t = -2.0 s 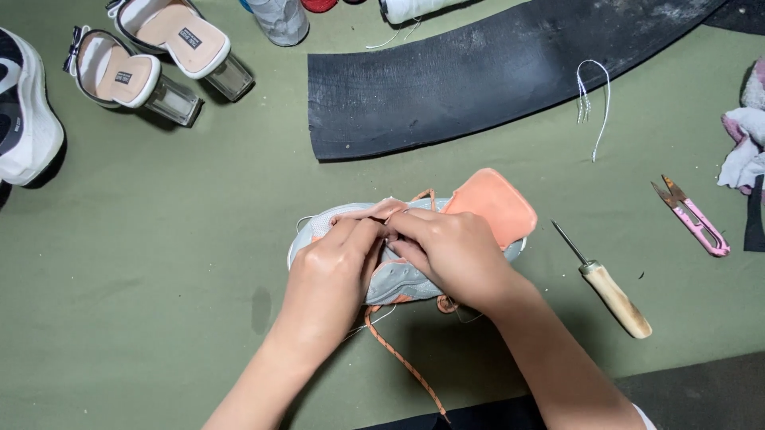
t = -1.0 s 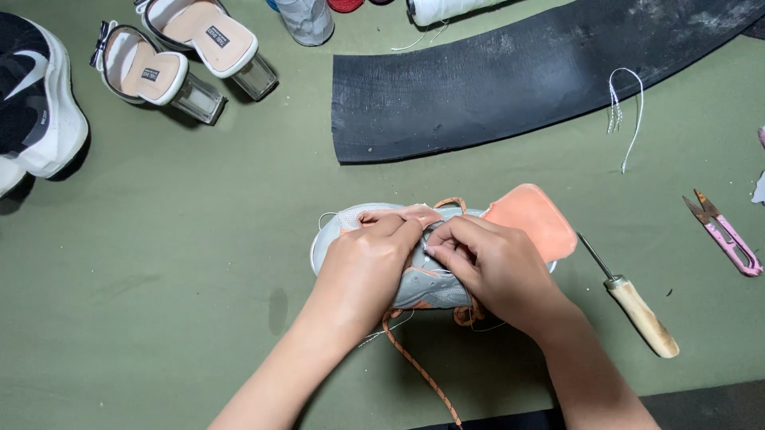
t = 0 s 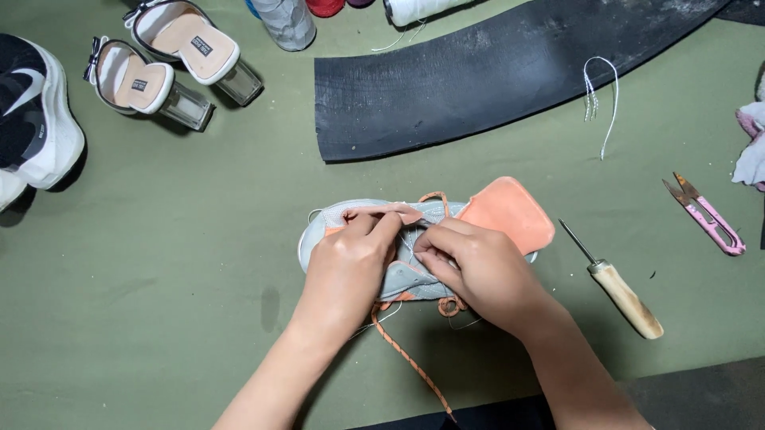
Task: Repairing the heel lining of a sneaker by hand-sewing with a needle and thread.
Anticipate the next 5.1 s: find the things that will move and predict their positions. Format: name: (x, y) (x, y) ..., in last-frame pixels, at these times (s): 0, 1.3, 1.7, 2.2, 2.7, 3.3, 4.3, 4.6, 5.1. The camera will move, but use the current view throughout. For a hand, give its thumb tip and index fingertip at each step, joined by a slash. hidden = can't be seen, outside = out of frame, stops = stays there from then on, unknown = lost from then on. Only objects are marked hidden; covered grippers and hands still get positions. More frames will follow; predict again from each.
grey and orange sneaker: (418, 248) (417, 250) (418, 246) (420, 247) (420, 250) (409, 262) stops
white sewing thread: (410, 244) (409, 246) (411, 240) (407, 245) (404, 251) (401, 257) (427, 278) (442, 267) (398, 247)
left hand: (391, 230)/(401, 231) (392, 228)/(400, 233) (378, 240)/(405, 226) (382, 237)/(406, 224) (402, 226)/(405, 231) (384, 288)/(379, 267) (355, 262)/(373, 269) (367, 250)/(376, 255) (372, 247)/(378, 247)
right hand: (426, 254)/(428, 261) (432, 266)/(450, 279) (427, 263)/(426, 243) (418, 257)/(407, 241) (421, 258)/(414, 261) (426, 272)/(416, 260) (456, 287)/(459, 295) (467, 266)/(460, 267) (414, 244)/(410, 247)

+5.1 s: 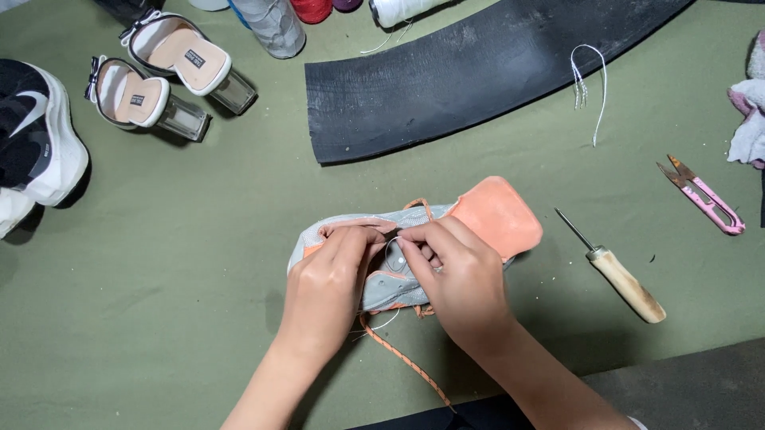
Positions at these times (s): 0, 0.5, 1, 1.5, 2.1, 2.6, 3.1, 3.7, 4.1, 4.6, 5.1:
grey and orange sneaker: (406, 256) (405, 257) (406, 257) (406, 256) (405, 257) (405, 255) (403, 257) (405, 255) (403, 256) (409, 259) (418, 226)
white sewing thread: (393, 244) (395, 245) (394, 242) (390, 243) (389, 242) (393, 240) (391, 239) (374, 276) (404, 323) (440, 355) (464, 266)
left hand: (368, 245)/(373, 245) (383, 241)/(378, 245) (383, 247)/(376, 251) (385, 245)/(378, 248) (373, 244)/(378, 251) (376, 251)/(384, 246) (369, 250)/(373, 253) (365, 315)/(363, 322) (447, 414)/(453, 407) (351, 225)/(362, 229) (374, 245)/(366, 220)
right hand: (409, 239)/(405, 243) (412, 244)/(406, 246) (410, 235)/(408, 239) (398, 245)/(398, 247) (404, 247)/(401, 250) (403, 244)/(400, 251) (413, 243)/(407, 252) (428, 250)/(420, 236) (411, 340)/(399, 346) (442, 340)/(433, 363) (476, 255)/(444, 273)

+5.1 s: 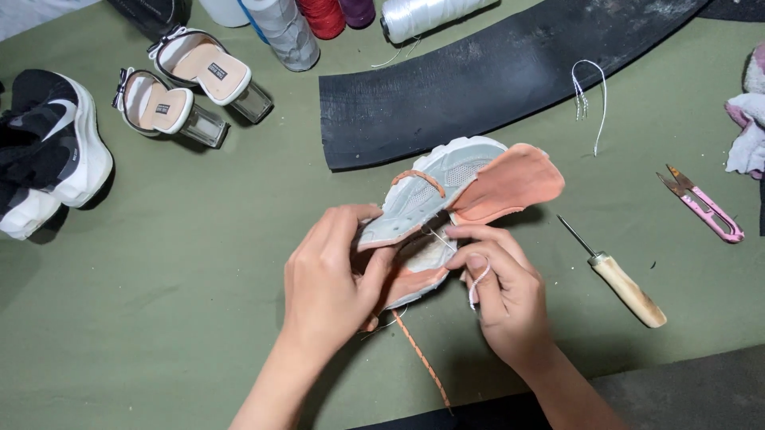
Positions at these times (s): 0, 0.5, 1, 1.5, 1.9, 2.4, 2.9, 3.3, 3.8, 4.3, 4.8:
grey and orange sneaker: (424, 227) (410, 215) (406, 219) (405, 227) (407, 230) (407, 232) (427, 258) (429, 261) (442, 283) (439, 280) (410, 226)
white sewing thread: (469, 265) (446, 228) (428, 228) (425, 215) (429, 236) (446, 249) (474, 314) (472, 319) (431, 284) (394, 252) (342, 206)
left hand: (383, 244)/(376, 220) (361, 182)/(360, 203) (387, 196)/(366, 212) (372, 204)/(364, 218) (372, 209)/(373, 220) (377, 208)/(374, 222) (378, 225)/(367, 237) (398, 240)/(398, 245) (410, 271)/(409, 265) (375, 245)/(371, 254) (321, 185)/(320, 198)
right hand: (479, 254)/(449, 272) (458, 225)/(428, 231) (445, 241)/(414, 236) (449, 249)/(426, 250) (432, 268)/(435, 264) (435, 274)/(434, 264) (454, 298)/(456, 292) (456, 299)/(454, 291) (481, 317)/(483, 318) (471, 308)/(479, 314) (417, 259)/(423, 251)

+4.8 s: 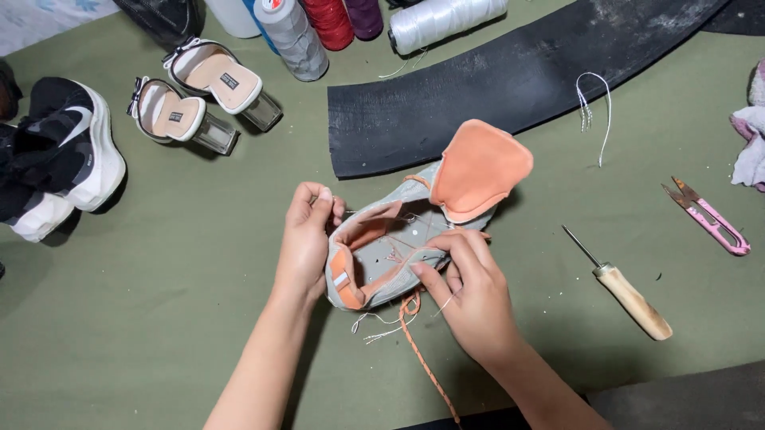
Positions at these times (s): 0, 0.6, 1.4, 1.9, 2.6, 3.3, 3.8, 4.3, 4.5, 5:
grey and orange sneaker: (416, 233) (410, 233) (414, 233) (414, 233) (403, 270) (452, 244) (463, 254) (457, 261) (461, 265) (453, 267)
white sewing thread: (349, 213) (329, 214) (313, 267) (275, 233) (312, 237) (357, 215) (378, 206) (425, 242) (394, 307) (376, 319)
left hand: (328, 191)/(328, 205) (288, 207)/(292, 207) (296, 231)/(303, 248) (174, 260)/(189, 284) (270, 229)/(252, 230) (425, 278)/(437, 263) (402, 254)/(399, 233) (431, 244)/(417, 245) (407, 312)/(377, 328) (298, 364)/(308, 412)
right hand: (422, 266)/(428, 258) (422, 264)/(432, 256) (499, 283)/(496, 302) (505, 255)/(490, 291) (468, 295)/(465, 319) (472, 323)/(469, 348) (487, 416)/(483, 407) (452, 226)/(445, 194) (472, 206)/(463, 202) (457, 207)/(467, 209)

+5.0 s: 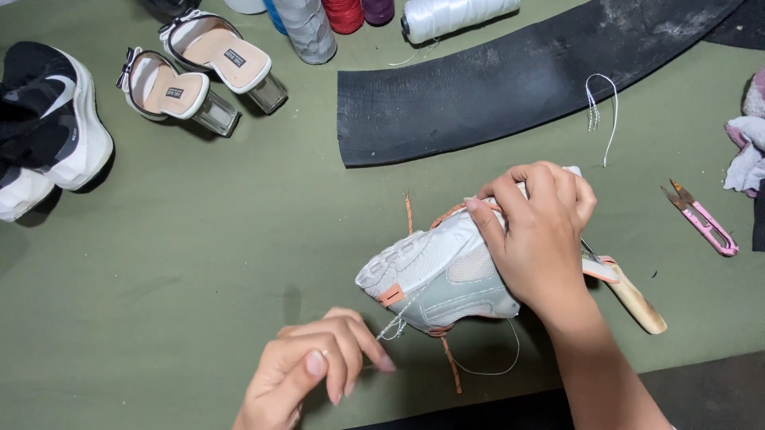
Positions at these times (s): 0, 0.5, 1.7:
grey and orange sneaker: (464, 260) (463, 260) (456, 198)
white sewing thread: (404, 311) (364, 299) (444, 225)
left hand: (326, 355)/(332, 404) (303, 307)/(312, 354) (395, 195)/(414, 179)
right hand: (474, 200)/(482, 203) (468, 203)/(478, 200) (447, 235)/(447, 233)

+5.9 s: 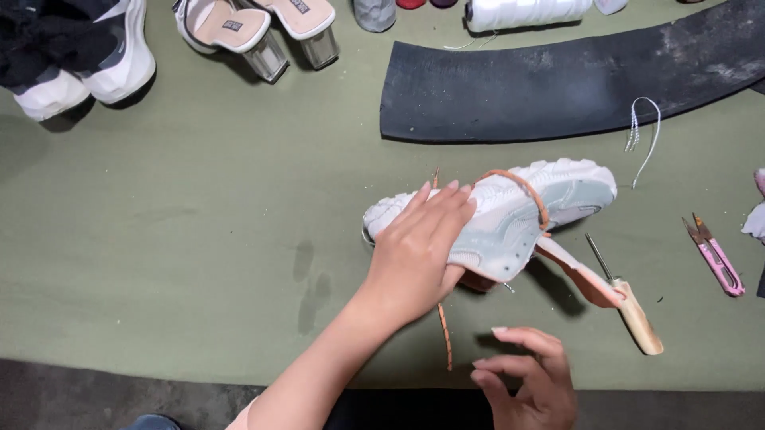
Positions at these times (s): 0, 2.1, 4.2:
grey and orange sneaker: (493, 225) hidden (487, 240)
left hand: (447, 254)/(469, 208) (252, 235)/(244, 229) (462, 210)/(452, 220)

